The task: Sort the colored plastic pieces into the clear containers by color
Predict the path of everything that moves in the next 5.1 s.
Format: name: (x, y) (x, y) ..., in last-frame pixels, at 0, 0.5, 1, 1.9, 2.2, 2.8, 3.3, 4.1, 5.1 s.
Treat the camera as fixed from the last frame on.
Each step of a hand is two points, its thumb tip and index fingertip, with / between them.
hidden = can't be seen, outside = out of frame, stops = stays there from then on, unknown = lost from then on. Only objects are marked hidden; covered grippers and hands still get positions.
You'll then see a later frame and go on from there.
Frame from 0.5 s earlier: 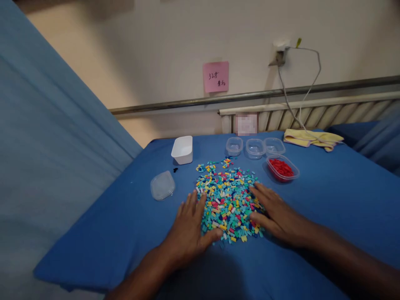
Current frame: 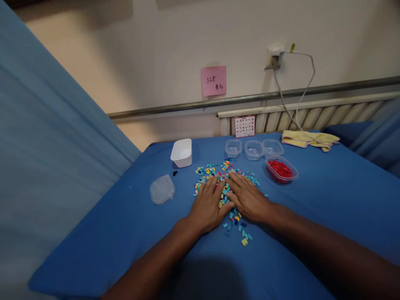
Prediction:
left hand: (235, 205)/(225, 182) (210, 169)/(207, 166) (216, 159)/(218, 158) (218, 203)/(206, 181) (223, 180)/(215, 167) (199, 170)/(204, 166) (198, 168)/(205, 166) (230, 195)/(229, 180) (207, 219)/(202, 217)
right hand: (227, 195)/(223, 181) (233, 179)/(232, 169) (223, 162)/(221, 160) (245, 213)/(242, 182) (233, 219)/(224, 185) (218, 191)/(214, 173) (210, 199)/(206, 194) (249, 185)/(247, 178) (255, 208)/(255, 209)

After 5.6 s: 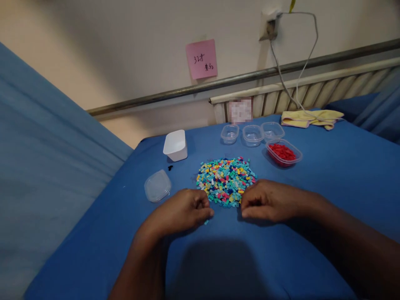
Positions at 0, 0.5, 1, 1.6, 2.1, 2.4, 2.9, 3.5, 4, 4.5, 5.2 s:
clear container with red pieces: (284, 152) (284, 152) (279, 148) (300, 134) (300, 127) (304, 130) stops
left hand: (215, 214)/(208, 217) (231, 198)/(232, 192) (235, 185)/(230, 167) (240, 190)/(237, 171) (233, 181)/(224, 165) (220, 175)/(214, 163) (227, 182)/(223, 168) (216, 176)/(213, 165) (214, 175)/(216, 165) (232, 206)/(230, 197) (216, 185)/(219, 177)
right hand: (242, 213)/(247, 218) (244, 177)/(241, 178) (277, 155)/(286, 150) (294, 136)/(309, 132) (288, 132)/(291, 125) (231, 175)/(229, 160) (232, 204)/(223, 179) (242, 209)/(225, 191) (243, 231)/(224, 216) (247, 197)/(238, 192) (249, 185)/(242, 182)

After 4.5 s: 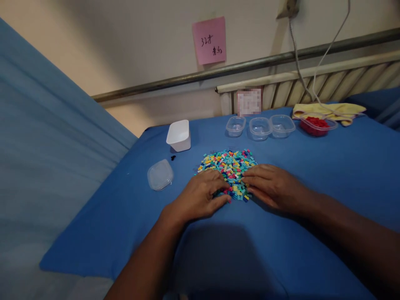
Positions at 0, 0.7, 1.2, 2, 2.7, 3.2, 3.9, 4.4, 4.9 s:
empty clear plastic container: (282, 126) (282, 126) (282, 126) (282, 126) (282, 126) (279, 124) (284, 146) (278, 148) (289, 146)
left hand: (233, 199)/(231, 190) (217, 178)/(221, 170) (211, 200)/(212, 175) (232, 178)/(227, 160) (240, 193)/(235, 168) (254, 213)/(260, 192) (241, 188)/(235, 167) (238, 171)/(229, 155) (249, 163)/(238, 148)
right hand: (248, 191)/(239, 186) (252, 179)/(245, 176) (253, 191)/(246, 178) (233, 182)/(224, 165) (239, 204)/(226, 174) (284, 137)/(281, 122) (299, 153)/(292, 151) (288, 162)/(281, 160) (268, 176)/(268, 176)

